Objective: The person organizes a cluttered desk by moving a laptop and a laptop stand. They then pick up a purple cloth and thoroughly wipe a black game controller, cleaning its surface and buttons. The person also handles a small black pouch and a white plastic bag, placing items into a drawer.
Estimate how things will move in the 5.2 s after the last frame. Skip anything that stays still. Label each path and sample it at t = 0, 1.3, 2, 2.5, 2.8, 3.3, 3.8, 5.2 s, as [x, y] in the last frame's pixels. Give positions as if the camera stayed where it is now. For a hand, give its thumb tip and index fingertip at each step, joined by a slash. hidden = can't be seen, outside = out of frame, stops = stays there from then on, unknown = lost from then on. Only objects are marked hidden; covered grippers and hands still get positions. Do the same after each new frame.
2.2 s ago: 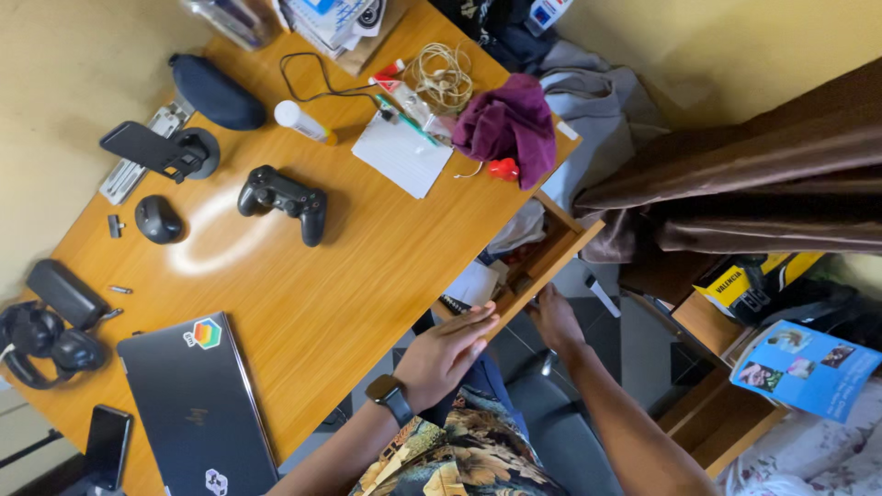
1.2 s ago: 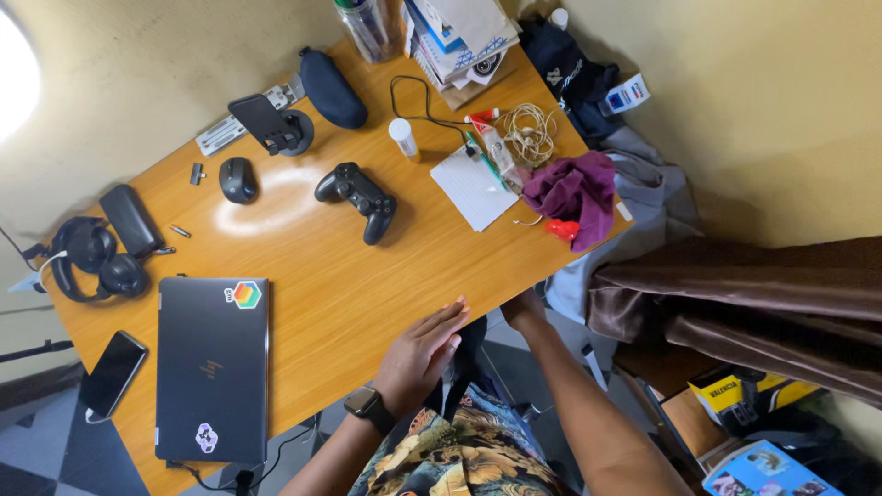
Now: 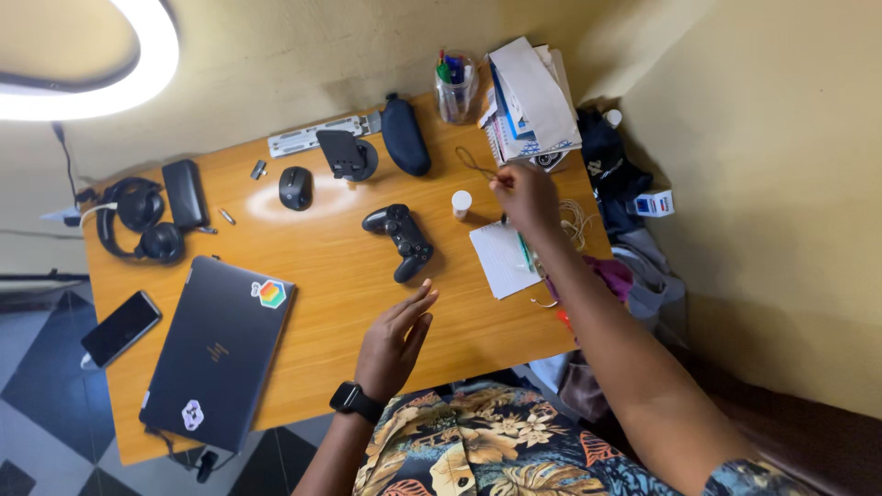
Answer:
black USB cable: [482, 169] [480, 339] [460, 380] [478, 401] [488, 421] [500, 373] [525, 351] hidden
left hand: [430, 319]/[434, 292] [438, 288]/[455, 279] [472, 402]/[477, 396] [481, 416]/[488, 425] [476, 431]/[494, 445] [497, 388]/[503, 385] [506, 372]/[504, 345] [443, 407]/[447, 393]
right hand: [490, 183]/[498, 182] [526, 332]/[511, 348] [468, 376]/[465, 363] [504, 328]/[521, 315] [506, 324]/[512, 326] [522, 389]/[530, 389] [513, 403]/[532, 393] [509, 378]/[507, 369]

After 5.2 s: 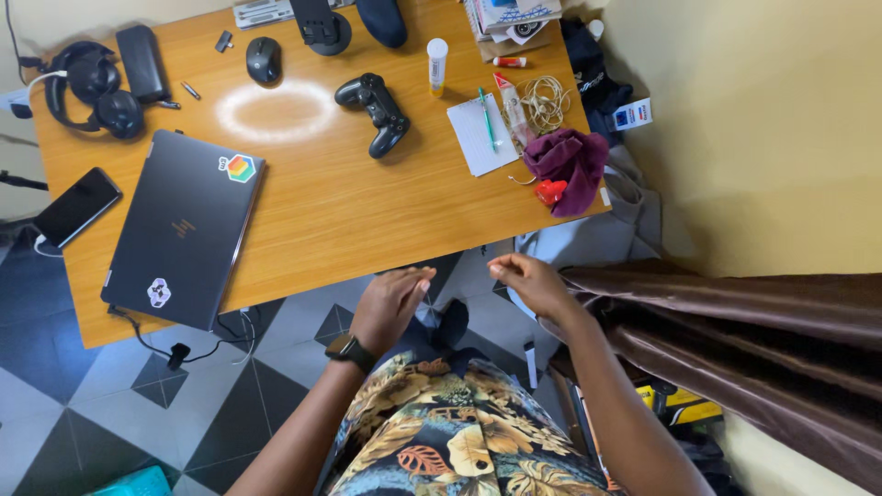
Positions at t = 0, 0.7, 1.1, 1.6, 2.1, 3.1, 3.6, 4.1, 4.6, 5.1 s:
small clear plastic bag with red tip: [513, 110] [527, 130] [514, 98] [454, 148] [462, 146] hidden hidden [429, 117] [415, 133] [413, 133]
tangled white earphones: [546, 103] [546, 103] [546, 103] [546, 103] [546, 95] [556, 67] [531, 73] [454, 136] [440, 152] [440, 154]
small clear bottle: hidden hidden hidden [530, 140] [530, 140] hidden hidden [524, 129] [548, 75] [577, 66]
left hand: [425, 284]/[429, 274] [468, 198]/[476, 189] [532, 98]/[515, 62] [465, 155]/[470, 154] [472, 153]/[478, 153] [544, 78]/[549, 72] [527, 83]/[529, 70] [455, 126]/[459, 114] [442, 142]/[445, 130] [440, 143]/[443, 130]
right hand: [494, 269]/[491, 267] [525, 120]/[527, 111] [533, 97]/[531, 93] [521, 133]/[538, 89] [548, 78]/[550, 61] [563, 56]/[566, 38] [595, 35]/[528, 40] [522, 140]/[533, 117] [536, 96]/[532, 82] [568, 92]/[571, 71]

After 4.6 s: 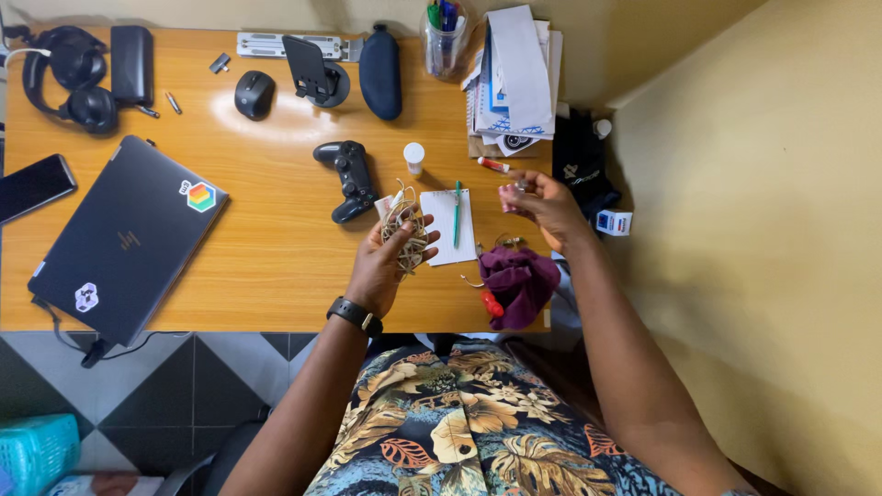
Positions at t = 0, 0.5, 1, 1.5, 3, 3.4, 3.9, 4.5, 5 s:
small clear plastic bag with red tip: [386, 207] [384, 207] [352, 229] [358, 238] [371, 232] [377, 236] [372, 248] [384, 270] [361, 293]
tangled white earphones: [405, 231] [399, 240] [362, 254] [362, 268] [378, 263] [386, 270] [384, 283] [401, 314] [373, 331]
purple cloth: [518, 282] [518, 282] [518, 282] [496, 276] [499, 168] stops
small clear bottle: [522, 186] [544, 196] [540, 211] hidden hidden hidden hidden hidden hidden
tan rubber bands: [509, 242] [509, 242] [509, 242] [509, 242] [509, 242] [500, 242] [533, 250] [526, 235] [517, 221]
left hand: [408, 224]/[416, 208] [406, 225]/[414, 209] [375, 244]/[385, 228] [379, 257]/[389, 240] [392, 250]/[402, 234] [398, 255]/[408, 238] [390, 267]/[404, 253] [401, 293]/[414, 279] [378, 314]/[390, 302]
right hand: [510, 195]/[511, 179] [536, 207]/[544, 188] [533, 206]/[543, 202] [491, 280]/[508, 248] [490, 246]/[508, 252] [504, 236]/[506, 237] [536, 260]/[539, 259] [529, 234]/[535, 231] [525, 215]/[532, 214]

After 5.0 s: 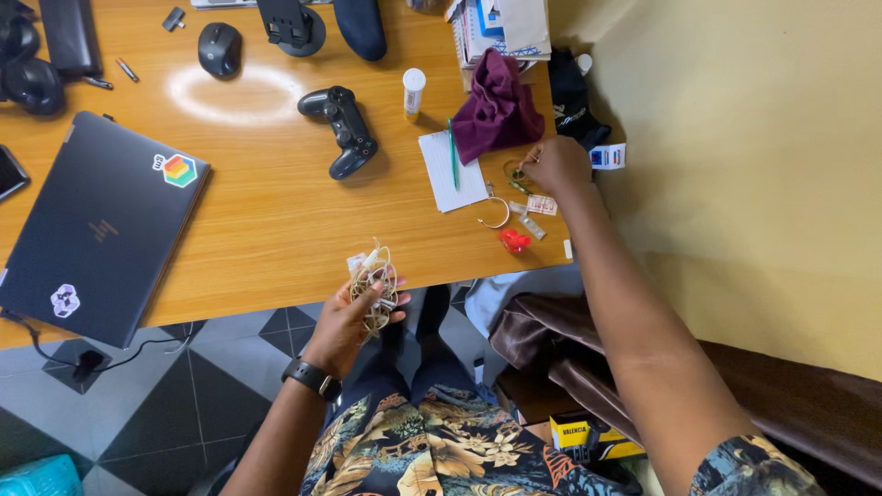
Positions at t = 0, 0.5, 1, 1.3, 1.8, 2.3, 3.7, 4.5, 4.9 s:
wooden desk drawer: hidden hidden hidden hidden hidden [458, 288] [461, 317] [461, 317] [463, 308]
small clear plastic bag with red tip: [357, 263] [356, 258] [362, 259] [373, 263] [376, 281] [359, 324] [371, 319] [371, 317] [362, 320]
tangled white earphones: [375, 287] [379, 283] [378, 284] [381, 285] [379, 284] [351, 316] [373, 307] [376, 307] [366, 309]
tan rubber bands: [515, 169] [509, 166] [513, 153] [570, 165] hidden hidden hidden hidden hidden
left hand: [378, 282]/[390, 270] [378, 276]/[391, 262] [385, 277]/[394, 263] [395, 283]/[406, 270] [395, 305]/[407, 291] [378, 348]/[390, 332] [390, 343]/[401, 327] [390, 339]/[403, 327] [381, 345]/[393, 331]
right hand: [522, 165]/[529, 164] [512, 170]/[525, 166] [514, 158]/[516, 160] [578, 170]/[580, 170] [475, 306]/[473, 293] [453, 313]/[457, 302] [501, 319]/[480, 315] [454, 346]/[450, 350] [438, 337]/[434, 327]

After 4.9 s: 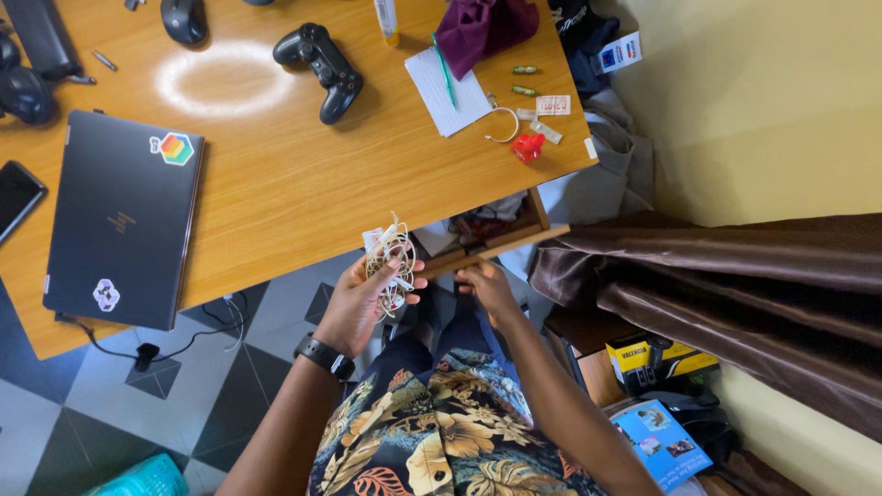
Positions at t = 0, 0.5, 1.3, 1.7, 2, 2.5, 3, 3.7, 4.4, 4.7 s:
small clear plastic bag with red tip: [372, 240] [351, 247] [75, 376] outside outside hidden hidden hidden hidden hidden
tangled white earphones: [391, 265] [374, 270] [117, 364] [5, 389] outside outside outside stops
black game controller: [322, 69] [322, 69] [322, 69] [322, 69] [322, 69] [322, 69] [322, 69] [322, 69] [326, 89] [297, 112]
left hand: [396, 261]/[408, 250] [374, 267]/[388, 252] [106, 370]/[106, 340] outside outside outside outside [169, 198]/[173, 188] [291, 139]/[282, 132] [306, 100]/[315, 107]
right hand: [463, 270]/[459, 263] [452, 221]/[448, 221] [122, 378]/[132, 341] outside outside [57, 282]/[93, 267] [113, 274]/[148, 275] [305, 156]/[333, 117] [322, 111]/[348, 114] [325, 131]/[352, 121]

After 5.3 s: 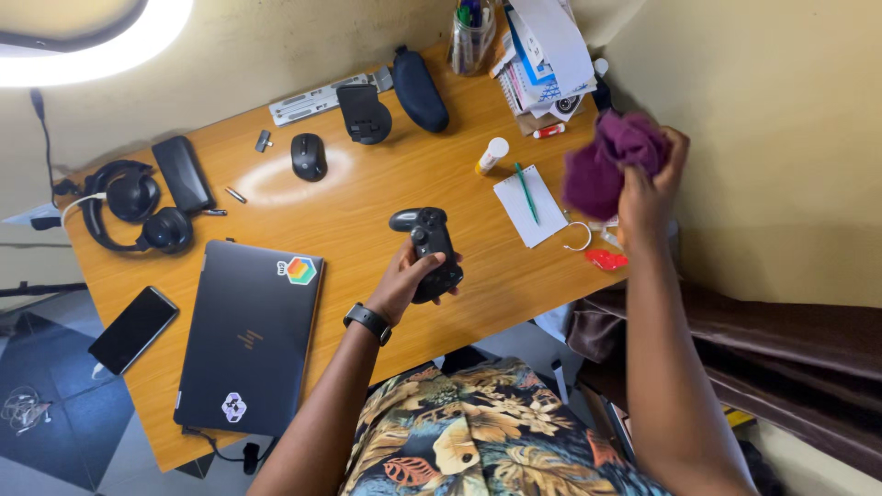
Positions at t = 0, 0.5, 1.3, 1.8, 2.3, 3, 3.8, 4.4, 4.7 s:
purple cloth: [615, 163] [432, 223] [397, 236] [448, 237] [458, 235] [426, 265] [457, 289] [437, 261] [443, 322]
black game controller: [430, 251] [428, 256] [383, 237] [409, 254] [400, 253] [411, 253] [412, 255] [390, 245] [383, 227]
left hand: [443, 258]/[440, 233] [456, 302]/[438, 243] [420, 289]/[394, 227] [434, 310]/[406, 236] [429, 308]/[405, 237] [448, 314]/[429, 249] [444, 311]/[406, 242] [375, 242]/[426, 259] [357, 225]/[405, 233]
right hand: [626, 162]/[651, 137] [442, 238]/[423, 219] [414, 286]/[382, 259] [452, 261]/[426, 243] [464, 256]/[448, 250] [431, 297]/[417, 261] [429, 274]/[439, 260] [411, 291]/[422, 275] [424, 339]/[421, 320]

